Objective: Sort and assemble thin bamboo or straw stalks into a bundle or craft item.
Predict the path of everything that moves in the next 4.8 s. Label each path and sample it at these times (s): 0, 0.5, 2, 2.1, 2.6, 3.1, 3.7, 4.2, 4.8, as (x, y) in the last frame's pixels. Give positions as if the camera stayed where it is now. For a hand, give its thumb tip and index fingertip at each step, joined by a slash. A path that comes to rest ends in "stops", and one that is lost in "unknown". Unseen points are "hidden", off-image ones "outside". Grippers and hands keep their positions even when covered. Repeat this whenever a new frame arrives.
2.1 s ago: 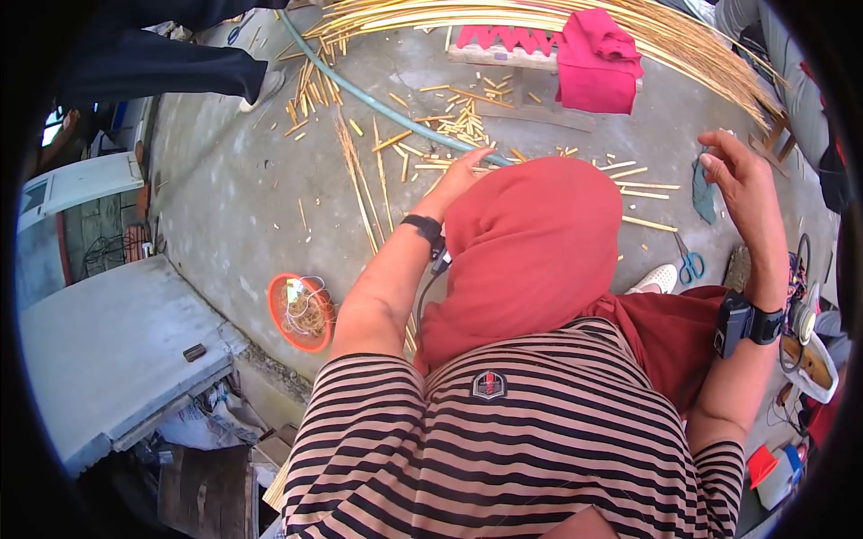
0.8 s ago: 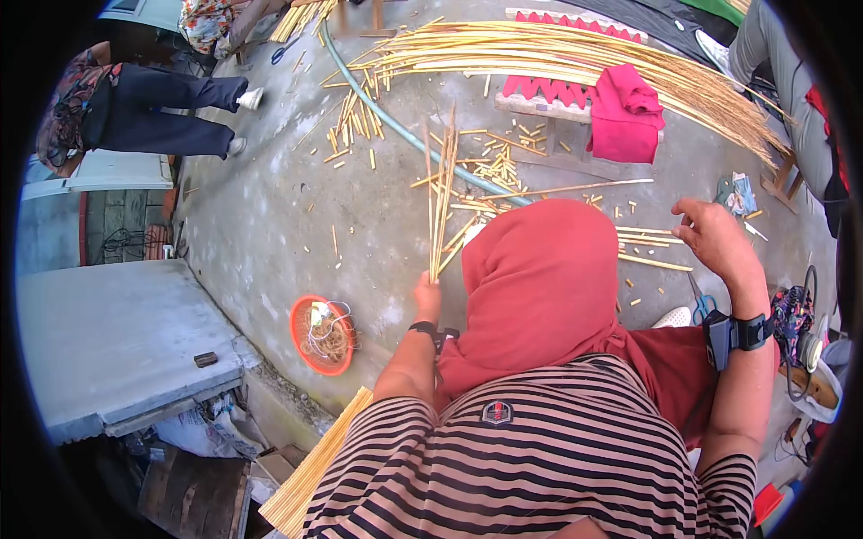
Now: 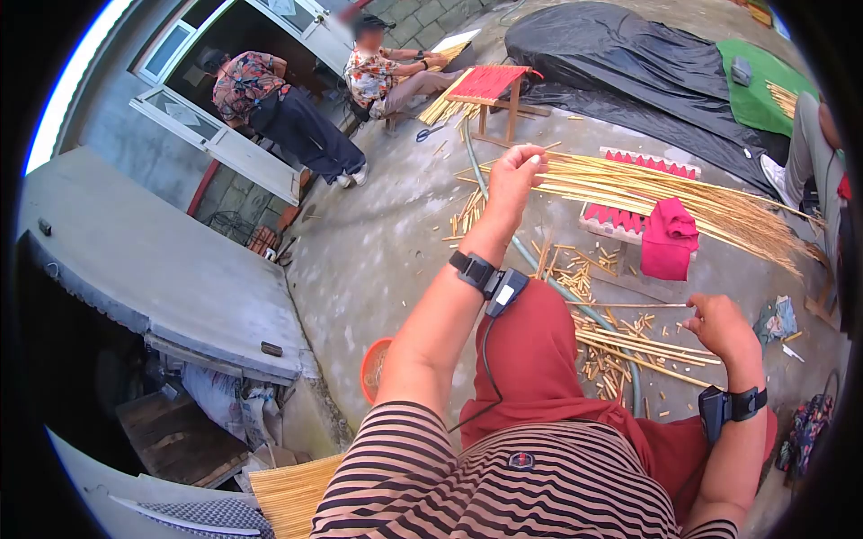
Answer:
pink cloth: (669, 239) (669, 239) (677, 250) (673, 249) (650, 287) (640, 291) (687, 307) (623, 222) (614, 203)
left hand: (537, 158)/(542, 152) (632, 182)/(638, 181) (678, 238)/(680, 216) (668, 232)/(671, 215) (655, 186)/(656, 180) (617, 324)/(639, 327) (675, 258)/(684, 257) (596, 173)/(591, 156) (677, 177)/(677, 176)
right hand: (690, 326)/(695, 309) (697, 329)/(701, 312) (721, 318)/(725, 303) (723, 318)/(727, 303) (722, 319)/(727, 306) (733, 327)/(738, 312) (714, 338)/(720, 323) (697, 346)/(704, 335) (689, 351)/(695, 339)

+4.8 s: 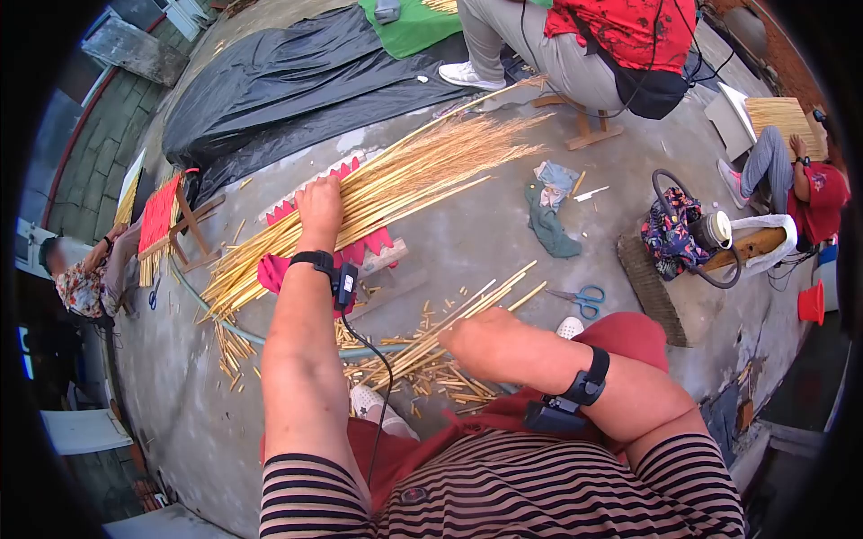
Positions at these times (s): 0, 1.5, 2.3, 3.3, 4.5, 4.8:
long straw stalk with tassel: hidden (335, 188) (322, 314) (398, 295) (304, 394) (288, 395)
left hand: (333, 189)/(334, 187) (329, 196)/(327, 193) (383, 291)/(379, 284) (414, 307)/(399, 265) (368, 285)/(371, 279) (358, 290)/(354, 290)
right hand: (462, 362)/(459, 344) (464, 370)/(456, 362) (444, 368)/(435, 342) (365, 327)/(359, 337) (404, 240)/(398, 232) (383, 282)/(377, 262)

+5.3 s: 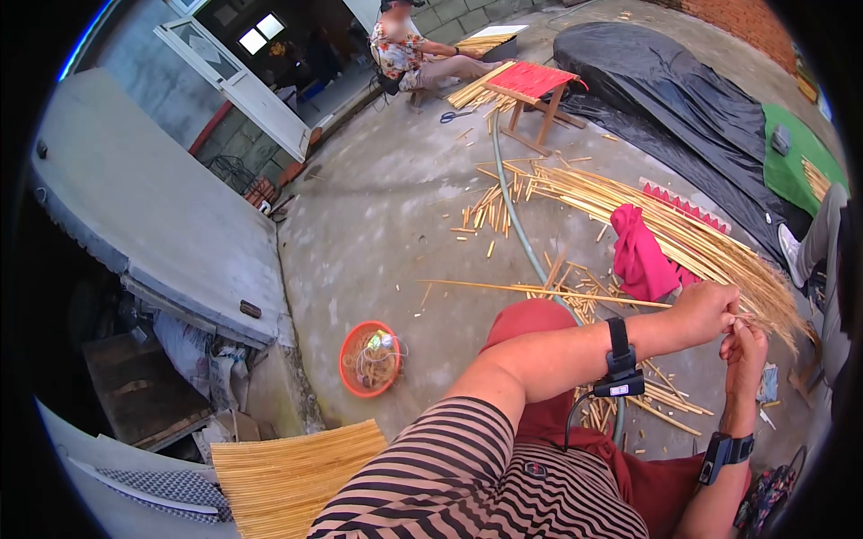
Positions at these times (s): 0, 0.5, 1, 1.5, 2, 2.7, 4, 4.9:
long straw stalk with tassel: (593, 298) (584, 277) (578, 264) (591, 281) (595, 270) (608, 257) (667, 297) (590, 268)
left hand: (730, 319)/(726, 312) (729, 317)/(727, 312) (716, 269)/(716, 266) (721, 312)/(718, 313) (724, 312)/(720, 307) (722, 285)/(717, 278) (732, 315)/(734, 309) (544, 271)/(547, 267)
right hand: (741, 320)/(735, 320) (742, 319)/(736, 322) (746, 314)/(742, 314) (736, 314)/(734, 310) (740, 312)/(738, 313) (747, 311)/(745, 313) (782, 323)/(779, 325) (791, 325)/(785, 324)

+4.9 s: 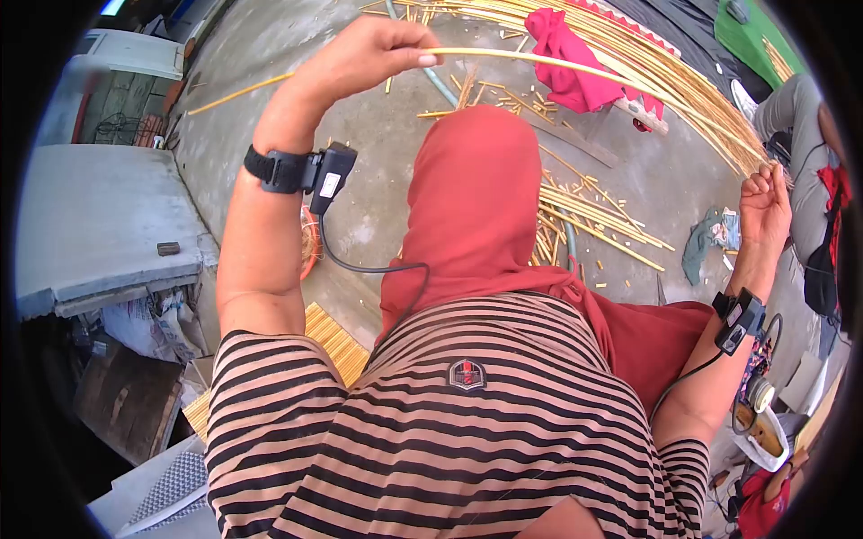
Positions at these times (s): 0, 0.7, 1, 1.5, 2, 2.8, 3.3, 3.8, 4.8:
long straw stalk with tassel: (499, 54) (377, 238) (406, 221) hidden hidden hidden hidden hidden hidden
long straw stalk with tassel: hidden hidden hidden hidden hidden hidden (657, 53) (751, 95) (671, 141)
left hand: (430, 62)/(435, 60) (380, 248)/(379, 249) (407, 234)/(405, 236) (424, 190)/(425, 188) outside (639, 60)/(642, 52) (648, 44)/(654, 44) (714, 63)/(741, 74) (706, 129)/(706, 128)
right hand: (778, 170)/(772, 167) (717, 173)/(708, 169) (695, 176)/(689, 174) (668, 190)/(668, 183) (671, 222)/(668, 211) (663, 243)/(658, 231) (657, 228)/(651, 218) (758, 153)/(747, 139) (730, 145)/(721, 137)

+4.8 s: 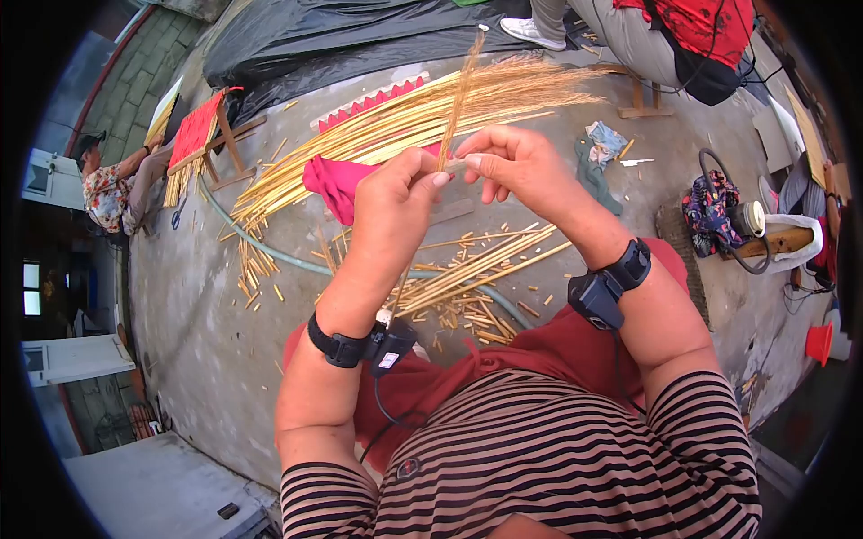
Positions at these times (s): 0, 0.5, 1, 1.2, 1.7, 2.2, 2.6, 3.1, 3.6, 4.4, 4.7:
long straw stalk with tassel: (421, 229) (411, 218) (382, 221) (376, 215) (386, 222) (385, 221) (386, 220) (389, 220) (379, 223) (362, 207) (286, 264)
left hand: (440, 178)/(440, 176) (456, 174)/(459, 170) (450, 174)/(447, 172) (429, 172)/(428, 168) (447, 178)/(446, 169) (440, 166)/(445, 165) (430, 160)/(439, 166) (444, 158)/(446, 169) (417, 156)/(425, 174) (421, 171)/(415, 166) (392, 171)/(391, 165)
right hand: (470, 162)/(462, 160) (487, 144)/(489, 154) (496, 138)/(490, 143) (527, 108)/(521, 111) (475, 166)/(470, 173) (490, 145)/(482, 150) (481, 150)/(461, 143) (485, 154)/(484, 159) (474, 145)/(461, 145) (486, 147)/(485, 150) (430, 207)/(422, 201)

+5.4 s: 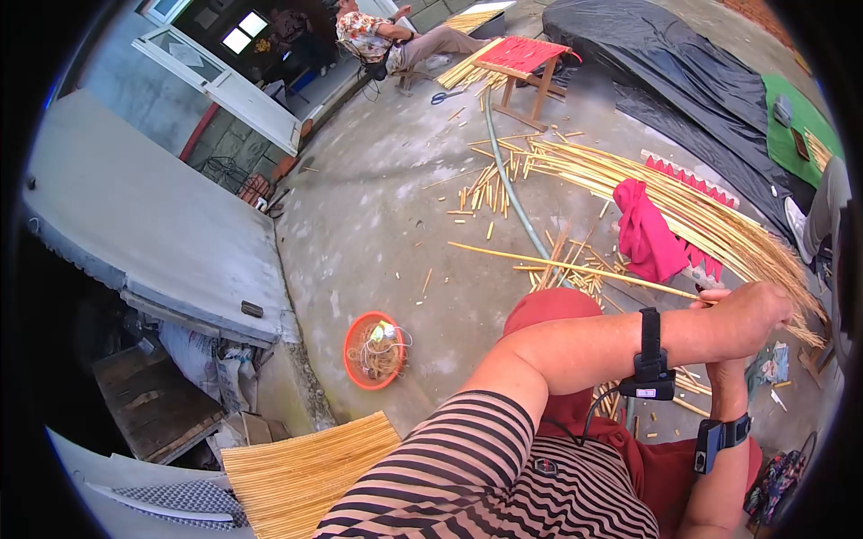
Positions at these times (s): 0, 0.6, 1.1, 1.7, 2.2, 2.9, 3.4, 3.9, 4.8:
small bunch of straw stalks: (554, 264) (554, 264) (554, 264) (511, 345) (529, 336) (519, 350) (519, 350) (524, 341) (521, 332)
long straw stalk with tassel: (627, 279) (582, 293) (461, 363) (505, 345) (525, 336) (499, 342) (502, 340) (512, 332) (514, 323)
left hand: (766, 331)/(780, 316) (538, 305)/(544, 299) (458, 373)/(464, 362) (506, 365)/(504, 349) (517, 369)/(512, 367) (500, 354)/(500, 351) (508, 350)/(504, 350) (514, 338)/(510, 340) (512, 335)/(496, 324)
right hand: (725, 293)/(717, 277) (774, 301)/(766, 291) (767, 326)/(762, 318) (751, 326)/(745, 322) (736, 337)/(729, 338) (727, 331)/(720, 334) (715, 335)/(710, 338) unknown

